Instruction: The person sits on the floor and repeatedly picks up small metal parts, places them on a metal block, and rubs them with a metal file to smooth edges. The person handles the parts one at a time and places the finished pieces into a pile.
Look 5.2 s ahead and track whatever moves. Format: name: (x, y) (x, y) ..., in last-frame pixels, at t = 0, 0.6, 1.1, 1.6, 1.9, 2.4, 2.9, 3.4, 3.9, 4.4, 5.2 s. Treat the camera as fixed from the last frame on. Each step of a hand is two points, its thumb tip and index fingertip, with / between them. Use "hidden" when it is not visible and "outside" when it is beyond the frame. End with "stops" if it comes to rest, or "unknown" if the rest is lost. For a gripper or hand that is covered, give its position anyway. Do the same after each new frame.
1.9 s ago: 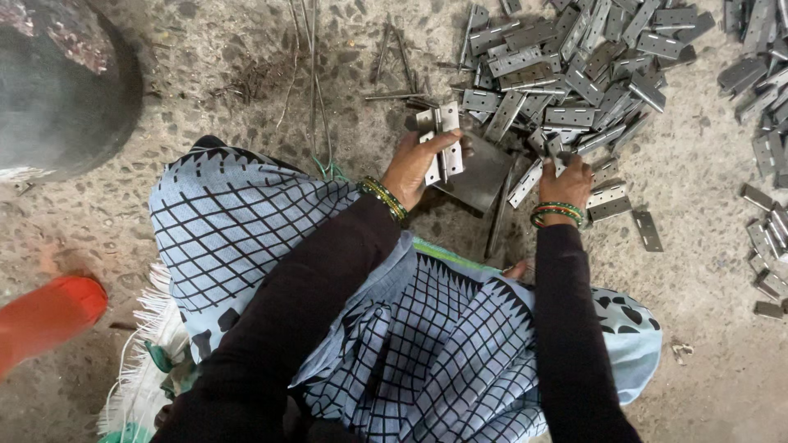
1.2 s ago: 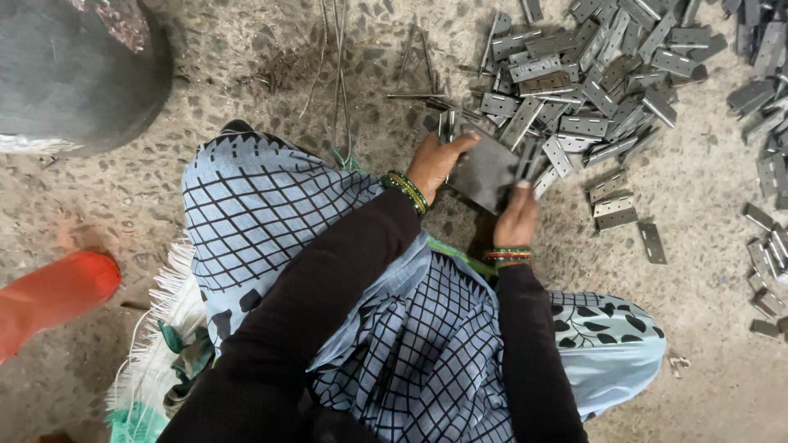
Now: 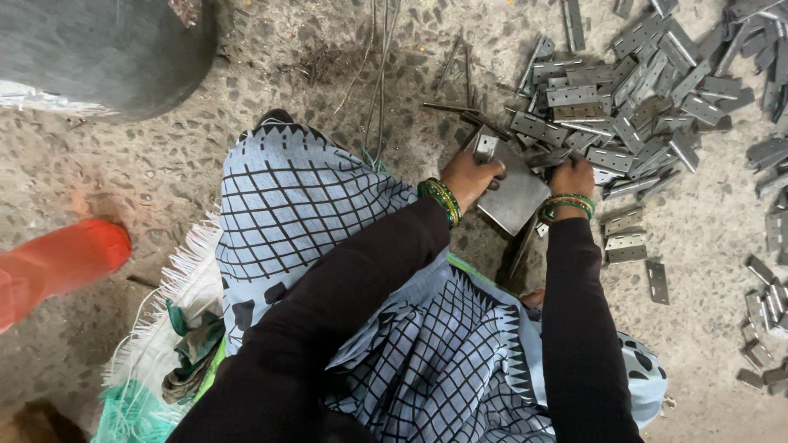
stack of steel hinges: (485, 150) (479, 148) (478, 150) (488, 177) (492, 170) (496, 174) (492, 176) (503, 180) (496, 167) (506, 149) (491, 152)
steel hinge: (554, 158) (518, 142) (637, 160) (520, 193) (515, 191) (515, 200) (515, 197) (532, 202) (511, 170) hidden hidden
steel hinge: (589, 192) (589, 192) (589, 192) (589, 192) (589, 192) (589, 192) (589, 192) (589, 192) (589, 192) (586, 188) (528, 200)
left hand: (502, 165)/(499, 172) (496, 159)/(484, 166) (495, 166)/(488, 175) (515, 187)/(486, 179) (514, 190)/(488, 197) (515, 194)/(484, 194) (513, 198)/(486, 189) (522, 202)/(493, 189) (519, 174)/(499, 182) (517, 159)/(491, 146) (516, 162)/(493, 172)
right hand: (567, 156)/(569, 147) (527, 151)/(536, 140) (637, 176)/(643, 164) (516, 213)/(530, 201) (516, 216)/(517, 204) (526, 218)/(513, 216) (524, 217)/(524, 210) (542, 219)/(527, 219) (521, 202)/(526, 189) (576, 202)/(597, 190) (517, 222)/(545, 203)

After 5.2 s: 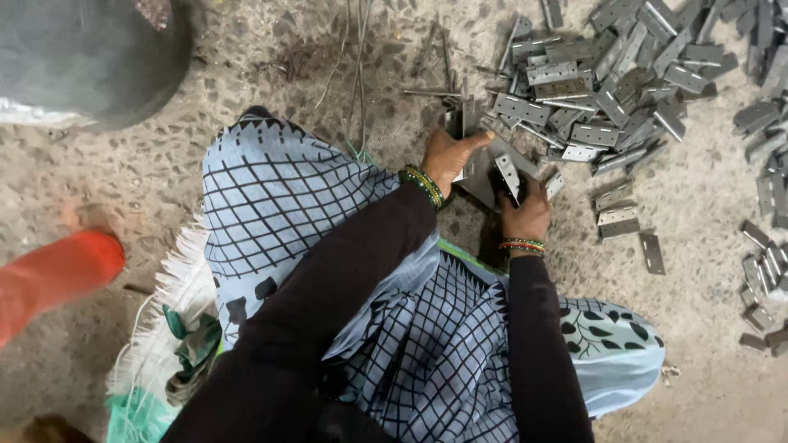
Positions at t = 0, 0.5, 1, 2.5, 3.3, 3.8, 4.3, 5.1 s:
stack of steel hinges: (465, 133) (466, 140) (471, 152) (470, 149) (470, 175) (487, 164) (487, 154) (467, 150)
steel hinge: (507, 178) (499, 174) (530, 163) hidden hidden hidden hidden hidden
steel hinge: (553, 186) (553, 186) hidden (523, 188) (490, 182) hidden hidden hidden
steel hinge: (612, 194) (612, 194) (612, 194) (612, 194) (612, 194) (613, 196) (600, 210) (517, 178)
left hand: (490, 140)/(470, 153) (488, 150)/(461, 154) (489, 137)/(445, 143) (492, 147)/(468, 158) (490, 155)/(486, 162) (467, 134)/(481, 134) (497, 153)/(495, 146) (493, 151)/(486, 148)
right hand: (499, 201)/(524, 180) (495, 191)/(507, 180) (538, 167)/(536, 166) (520, 188)/(521, 189) (450, 216)/(485, 172) (597, 203)/(625, 212) (619, 212)/(603, 211) (529, 188)/(517, 201)

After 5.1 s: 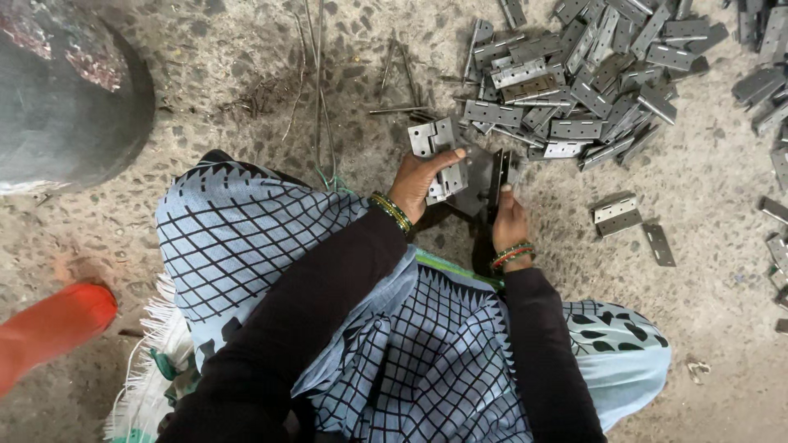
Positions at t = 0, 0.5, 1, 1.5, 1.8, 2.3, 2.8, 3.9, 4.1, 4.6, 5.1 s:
stack of steel hinges: (438, 158) (448, 165) (454, 164) (444, 165) (471, 158) (481, 180) (480, 171) (488, 176) (486, 178) stops
metal file: hidden hidden hidden hidden (502, 232) (523, 206) (508, 209) (511, 198) (509, 199) (506, 190) (491, 190)
steel hinge: (500, 180) (476, 173) (492, 187) (465, 168) hidden hidden hidden hidden hidden hidden hidden
left hand: (461, 157)/(461, 153) (476, 174)/(468, 160) (478, 179)/(475, 157) (467, 171)/(457, 158) (487, 190)/(486, 153) (483, 198)/(493, 165) (485, 195)/(492, 162) (494, 206)/(498, 152) (488, 203)/(501, 158) (486, 203)/(495, 169) (483, 206)/(489, 172)
right hand: (516, 189)/(507, 202) (483, 195)/(486, 189) (514, 208)/(515, 196) (463, 208)/(466, 179) (513, 197)/(515, 185) (522, 215)/(517, 216) (508, 213)/(523, 189) (516, 224)/(530, 205) (506, 228)/(521, 203) (509, 219)/(524, 193) (502, 219)/(512, 203)

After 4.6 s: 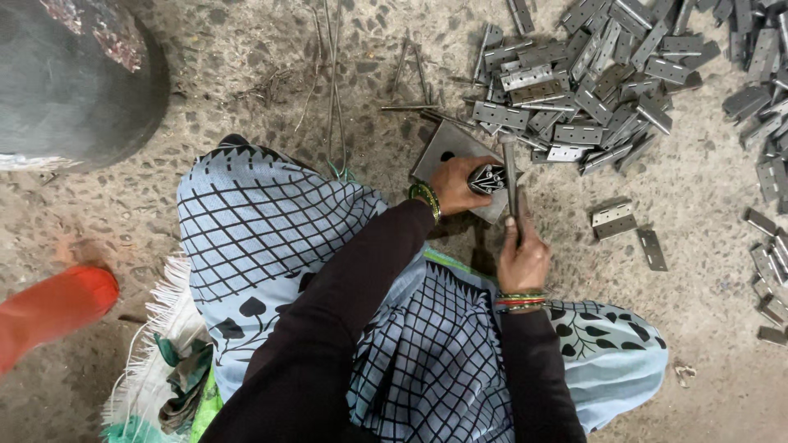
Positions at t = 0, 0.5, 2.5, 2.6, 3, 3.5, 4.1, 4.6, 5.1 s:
metal file: (511, 185) (498, 184) (531, 222) stops
steel hinge: (651, 249) (651, 249) (687, 190) (673, 183) (534, 244) (526, 231) (491, 235) (482, 226) (497, 219)
steel hinge: (611, 213) (611, 213) (611, 213) (611, 213) (611, 213) (625, 209) (604, 184) (536, 151) (468, 192)
right hand: (513, 214)/(528, 189) (507, 213)/(516, 198) (670, 189)/(678, 184) (650, 177)/(660, 168) (484, 240)/(482, 220) (599, 203)/(636, 212) (617, 181)/(595, 181) (532, 178)/(505, 177) (476, 211)/(474, 207)

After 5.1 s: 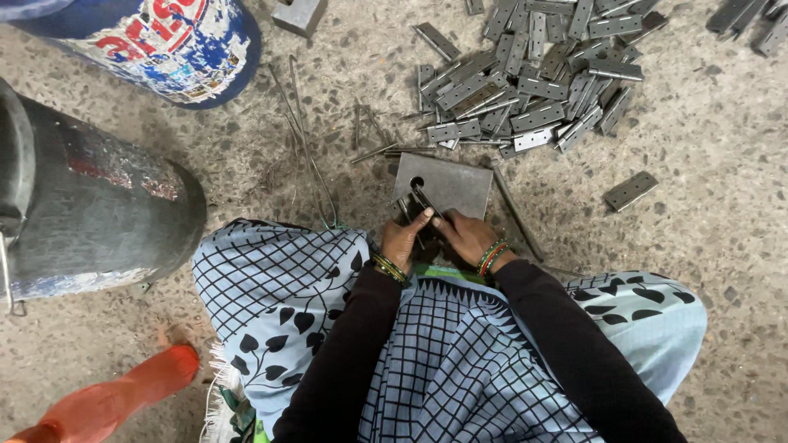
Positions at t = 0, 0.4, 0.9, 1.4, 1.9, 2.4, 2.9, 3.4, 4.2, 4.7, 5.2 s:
steel hinge: (630, 190) (630, 190) (630, 190) (632, 190) (456, 198) (422, 210) hidden hidden hidden hidden hidden
bundle of steel hinges: hidden hidden (416, 224) (410, 219) (410, 225) (399, 212) (421, 214) (414, 212) (408, 217) (402, 208) (412, 205)
steel hinge: (579, 128) (579, 128) (579, 128) (579, 128) (579, 128) (579, 128) (579, 128) (581, 128) (465, 172) (426, 198) hidden
left hand: (428, 210)/(427, 213) (425, 214)/(422, 208) (412, 207)/(419, 200) (413, 205)/(421, 201) (417, 205)/(424, 204) (415, 204)/(421, 206) (419, 200)/(422, 204) (416, 199)/(422, 198) (419, 203)/(418, 203) (424, 203)/(422, 203) (404, 196)/(421, 198)
right hand: (439, 218)/(448, 216) (456, 202)/(455, 204) (443, 221)/(443, 208) (613, 178)/(659, 191) (472, 193)/(475, 184) (439, 215)/(440, 203) (457, 189)/(456, 184) (560, 157)/(598, 133) (472, 183)/(472, 185) (445, 206)/(451, 196) (438, 210)/(434, 206)

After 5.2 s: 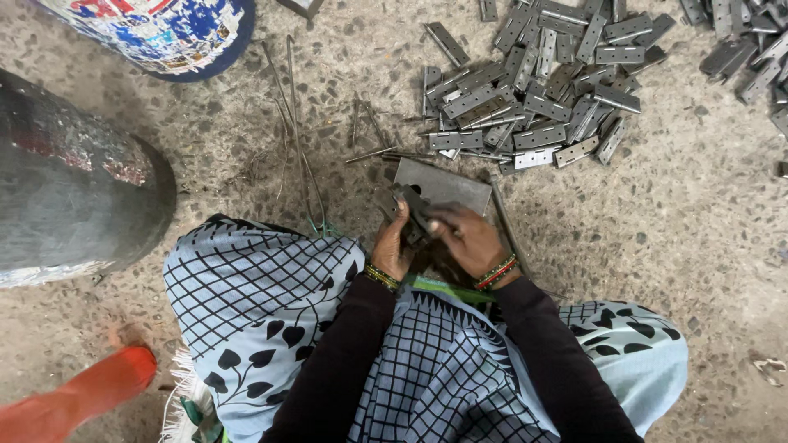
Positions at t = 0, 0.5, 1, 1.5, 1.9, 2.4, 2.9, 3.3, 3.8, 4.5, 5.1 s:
steel hinge: (539, 137) (530, 146) (520, 169) (484, 177) (444, 202) hidden hidden hidden hidden hidden hidden
steel hinge: (534, 158) (534, 158) (534, 158) (534, 158) (534, 158) (534, 182) (532, 174) (484, 199) (430, 219) (443, 214) hidden
left hand: (403, 206)/(418, 208) (426, 219)/(426, 214) (423, 218)/(416, 214) (415, 215)/(405, 212) (417, 213)/(405, 206) (418, 218)/(412, 210) (423, 214)/(419, 208) (423, 213)/(415, 204) (425, 214)/(417, 204) (424, 221)/(417, 210) (412, 213)/(408, 204)
right hand: (438, 224)/(433, 217) (542, 169)/(549, 139) (535, 170)/(533, 163) (482, 199)/(480, 194) (454, 213)/(458, 213) (528, 187)/(539, 159) (538, 168)/(538, 158) (485, 195)/(484, 193) (449, 221)/(454, 214) (462, 204)/(460, 203) (458, 202)/(458, 192)

